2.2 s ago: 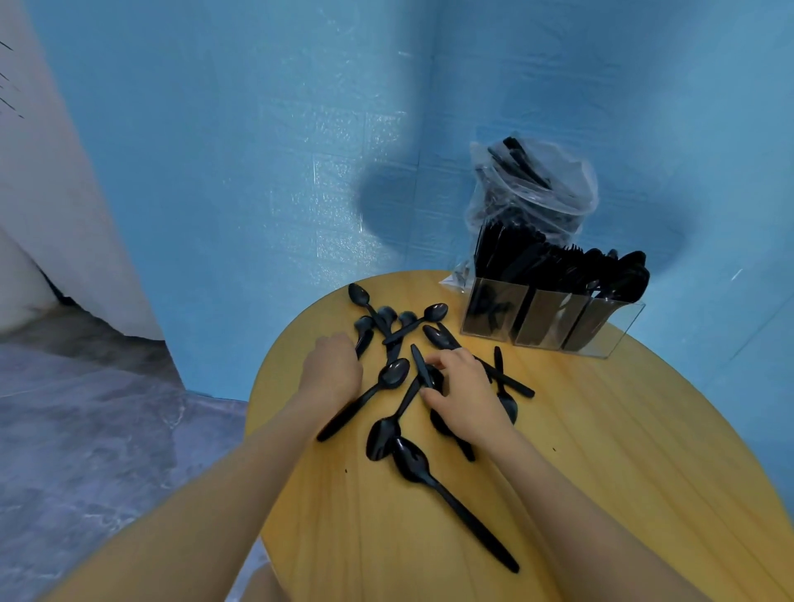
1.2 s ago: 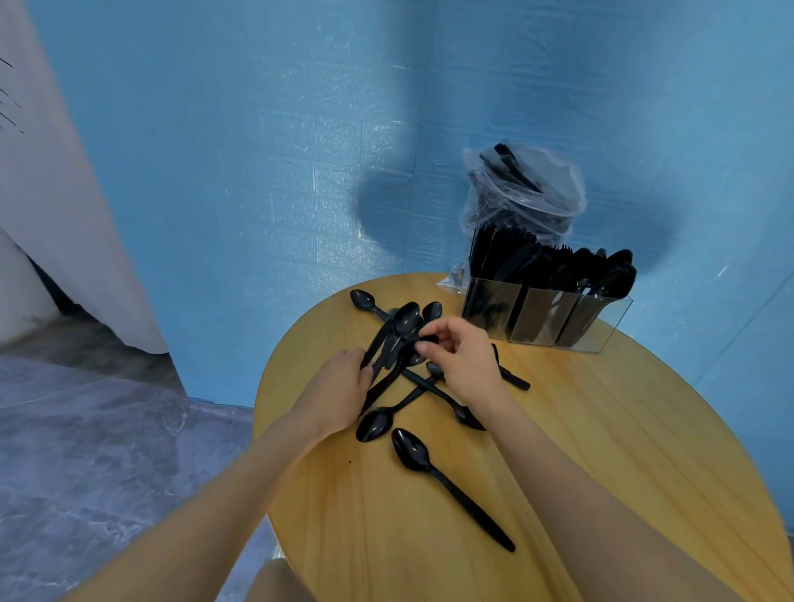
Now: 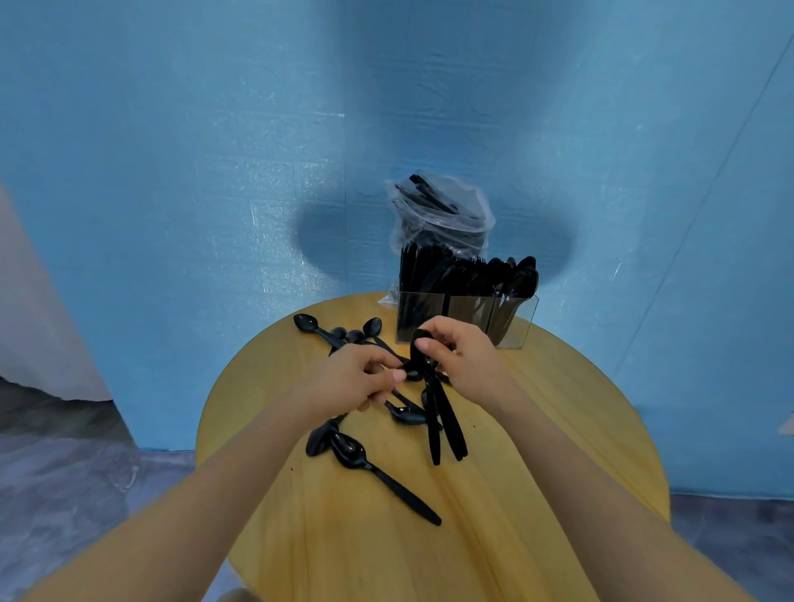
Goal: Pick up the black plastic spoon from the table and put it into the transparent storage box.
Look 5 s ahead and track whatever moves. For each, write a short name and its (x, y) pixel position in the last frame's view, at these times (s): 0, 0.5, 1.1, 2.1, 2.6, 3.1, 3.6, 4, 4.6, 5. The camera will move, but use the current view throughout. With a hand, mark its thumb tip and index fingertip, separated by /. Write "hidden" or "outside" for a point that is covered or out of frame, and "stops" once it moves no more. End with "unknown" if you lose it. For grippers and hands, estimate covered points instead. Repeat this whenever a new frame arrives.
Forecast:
bunch of black plastic spoons: (438, 400) (422, 392) (403, 397) (307, 418) (287, 417) (280, 412) (280, 412) (281, 417) (291, 420) (320, 401)
black plastic spoon: (385, 478) (385, 478) (385, 478) (353, 434) hidden hidden hidden hidden hidden hidden
black plastic spoon: (333, 426) (333, 426) (333, 426) (333, 426) (336, 420) (338, 424) (342, 377) (304, 399) (298, 398) hidden
left hand: (404, 370)/(408, 374) (377, 333)/(387, 339) (383, 308)/(427, 349) (317, 386)/(337, 395) (293, 388)/(309, 397) (285, 392)/(300, 389) (283, 391)/(296, 389) (290, 393)/(303, 385) (293, 393)/(310, 395) (323, 374)/(343, 386)
right hand: (419, 338)/(413, 344) (410, 331)/(408, 340) (395, 335)/(390, 333) (363, 389)/(360, 388) (356, 401)/(335, 384) (347, 414)/(344, 415) (346, 377)/(348, 380) (300, 384)/(293, 379) (307, 365)/(305, 357) (329, 353)/(318, 366)

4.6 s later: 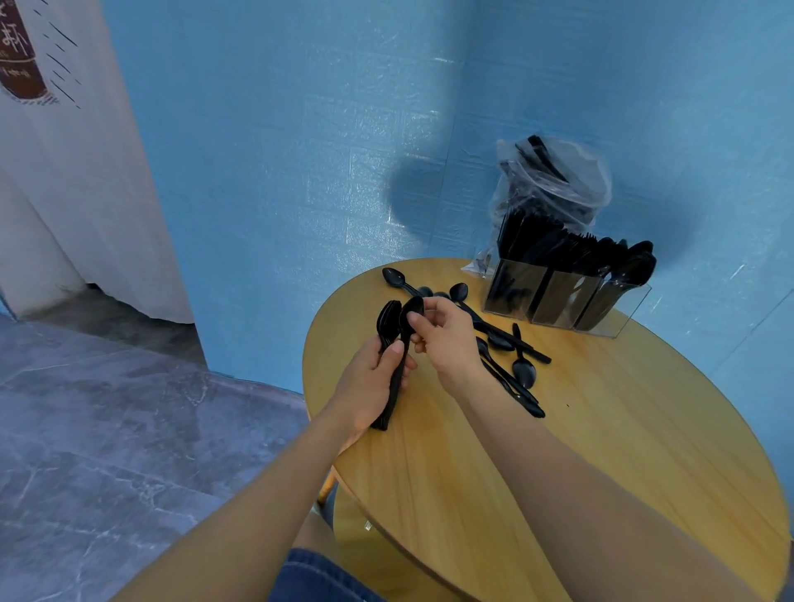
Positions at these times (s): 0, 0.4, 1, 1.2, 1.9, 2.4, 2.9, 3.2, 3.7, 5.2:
bunch of black plastic spoons: (390, 365) (420, 352) (644, 275) (677, 258) (638, 266) hidden hidden hidden hidden hidden
bunch of black plastic spoons: (511, 390) (511, 390) (511, 390) (511, 390) (511, 390) (511, 390) (507, 395) (493, 375) (446, 368) (449, 335)
black plastic spoon: hidden hidden (538, 361) (538, 361) (538, 361) (538, 361) (538, 361) (538, 361) (466, 340) (479, 351)
left hand: (399, 339)/(413, 343) (432, 325)/(450, 340) (590, 273)/(595, 265) (589, 289)/(614, 260) (587, 300)/(614, 263) (507, 335)/(516, 321) (486, 374)/(486, 372) (485, 365)/(477, 368) (447, 360)/(440, 377) (463, 316)/(477, 340)
right hand: (409, 315)/(407, 307) (435, 307)/(423, 317) (681, 260)/(679, 253) (727, 241)/(724, 234) (650, 276)/(650, 244) (546, 342)/(543, 336) (519, 384)/(517, 386) (516, 365)/(513, 371) (482, 331)/(477, 326) (463, 335)/(457, 336)

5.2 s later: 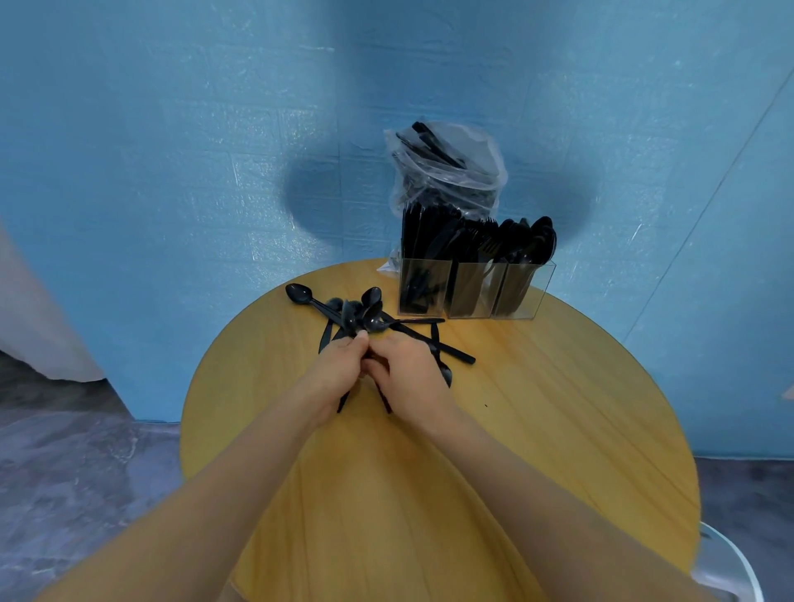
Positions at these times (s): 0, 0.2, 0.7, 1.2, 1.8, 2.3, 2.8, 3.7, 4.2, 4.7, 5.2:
bunch of black plastic spoons: (352, 354) (346, 353) (348, 346) (389, 352) (395, 366) (367, 350) (388, 327) (303, 345) (303, 342) (301, 348) (301, 350)
black plastic spoon: (375, 372) (354, 374) hidden hidden hidden hidden hidden hidden hidden hidden hidden
black plastic spoon: (439, 355) (439, 355) (439, 355) (439, 355) (439, 355) (441, 354) (416, 339) hidden hidden hidden hidden
black plastic spoon: (403, 321) (403, 321) (403, 321) (403, 321) (403, 321) (403, 321) (389, 329) (372, 337) (341, 319) hidden hidden
left hand: (365, 329)/(384, 354) (352, 326)/(370, 349) (358, 327)/(376, 346) (403, 328)/(419, 349) (409, 340)/(423, 359) (365, 342)/(375, 367) (386, 318)/(397, 320) (299, 329)/(319, 343) (299, 331)/(319, 327) (298, 331)/(308, 326) (298, 332)/(308, 325)
right hand: (366, 352)/(363, 353) (378, 346)/(369, 344) (448, 334)/(434, 333) (439, 299)/(429, 291) (427, 321)/(420, 314) (440, 367)/(450, 359) (440, 348)/(425, 326) (393, 333)/(376, 316) (340, 321)/(336, 306) (328, 326)/(307, 333) (362, 310)/(370, 301)

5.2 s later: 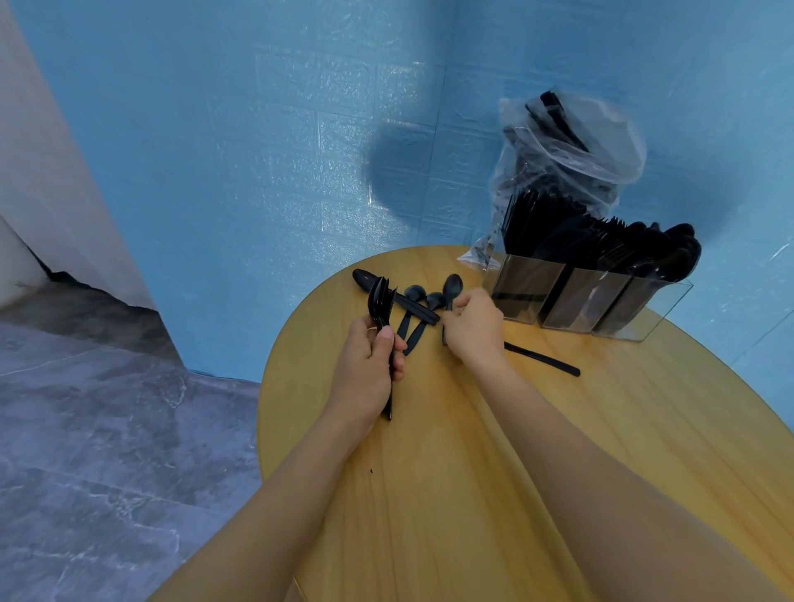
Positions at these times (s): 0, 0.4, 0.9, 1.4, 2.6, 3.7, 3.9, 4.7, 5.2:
bunch of black plastic spoons: (383, 345) (388, 350) (448, 342) (498, 329) (646, 313) (732, 250) (686, 257) (677, 274) (674, 289)
black plastic spoon: (449, 308) (423, 345) (469, 357) hidden hidden hidden hidden hidden hidden
left hand: (384, 325)/(395, 319) (402, 335)/(402, 316) (451, 323)/(473, 330) (502, 309)/(528, 318) (682, 301)/(683, 307) (604, 303)/(642, 274) (616, 297)/(651, 266) (591, 324)/(618, 284) (435, 343)/(445, 316)
right hand: (450, 307)/(458, 298) (427, 344)/(419, 329) (473, 356)/(462, 329) (521, 325)/(519, 317) (691, 270)/(683, 282) outside/(787, 215) (731, 221)/(724, 231) (682, 278)/(675, 260) (506, 345)/(508, 340)

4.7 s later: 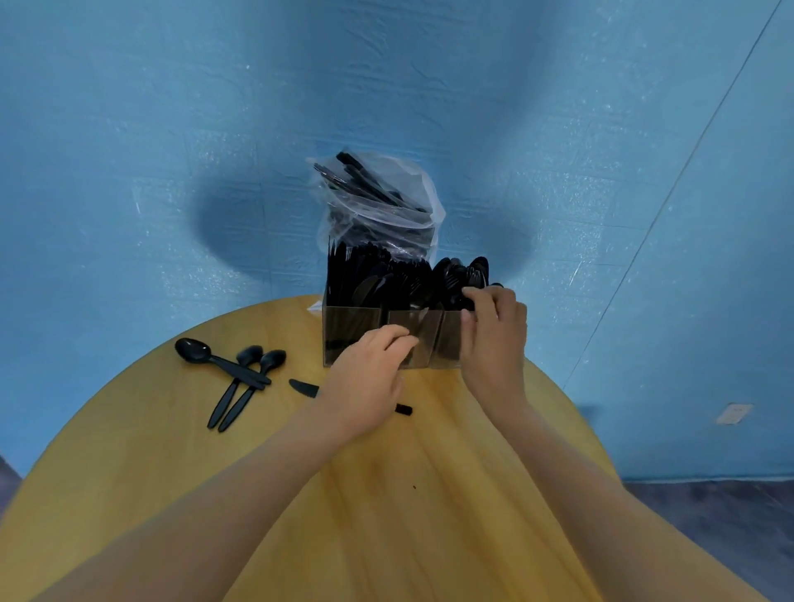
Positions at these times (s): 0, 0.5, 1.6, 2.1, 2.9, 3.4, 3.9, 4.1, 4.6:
black plastic knife: (347, 398) (341, 402) (380, 261) hidden hidden hidden hidden hidden hidden
black plastic spoon: (223, 362) (223, 362) (223, 362) (209, 359) (215, 428) (226, 419) (302, 391) (321, 383) (325, 373)
pair of black plastic spoons: (243, 387) (243, 387) (243, 387) (243, 387) (253, 399) (304, 419) (333, 412) (324, 405) (323, 384)
left hand: (404, 363)/(422, 321) (251, 410)/(265, 378) (325, 316)/(336, 290) (254, 336)/(248, 318) (222, 427)/(214, 417) (224, 422)/(205, 441) (299, 408)/(315, 400) (318, 394)/(340, 384) (328, 388)/(351, 382)
right hand: (470, 309)/(466, 292) (337, 395)/(344, 389) (407, 219)/(412, 209) (318, 324)/(317, 315) (243, 390)/(279, 372) (309, 407)/(315, 419) (332, 389)/(342, 407) (324, 382)/(336, 395) (332, 373)/(322, 378)

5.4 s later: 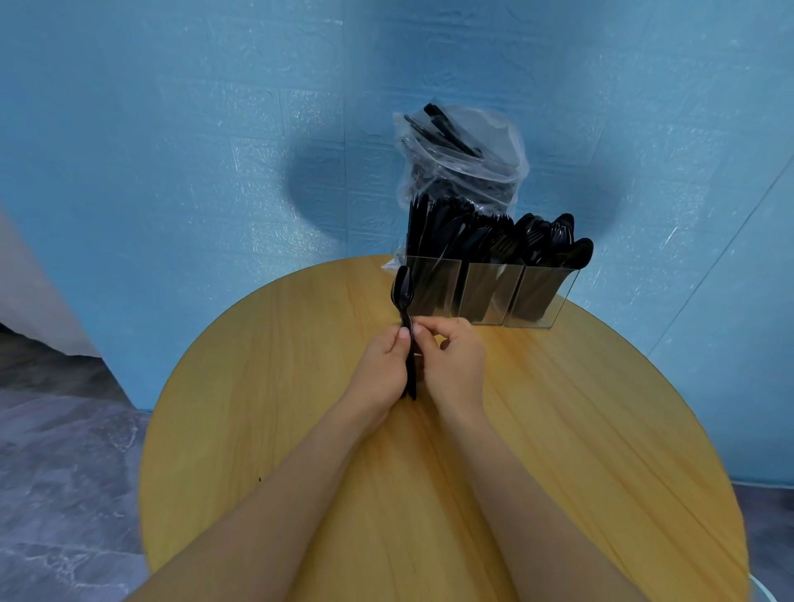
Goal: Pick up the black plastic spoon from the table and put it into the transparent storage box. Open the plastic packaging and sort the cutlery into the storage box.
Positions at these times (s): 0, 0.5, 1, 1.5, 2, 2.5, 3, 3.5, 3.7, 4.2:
black plastic spoon: (407, 330) (473, 302) (597, 237) (595, 213) hidden hidden hidden hidden hidden hidden
pair of black plastic spoons: (407, 330) (484, 299) (616, 229) (613, 203) hidden hidden hidden hidden hidden hidden
bundle of plastic-wrapped black cutlery: (443, 133) (443, 133) (443, 133) (443, 133) (443, 133) (443, 133) (432, 150) (468, 63) (474, 46) (539, 211)
left hand: (406, 326)/(430, 331) (474, 298)/(486, 321) (531, 267)/(533, 244) (520, 280)/(543, 243) (528, 240)/(539, 223) (433, 140)/(396, 135) (411, 185)/(420, 150) (421, 137)/(402, 120) (407, 142)/(398, 124) (440, 273)/(440, 254)
right hand: (419, 321)/(412, 311) (483, 267)/(489, 254) (632, 217)/(628, 216) (616, 199)/(608, 183) (564, 192)/(555, 176) (461, 153)/(473, 128) (429, 175)/(441, 139) (446, 89)/(457, 66) (452, 77)/(462, 48) (515, 224)/(522, 191)

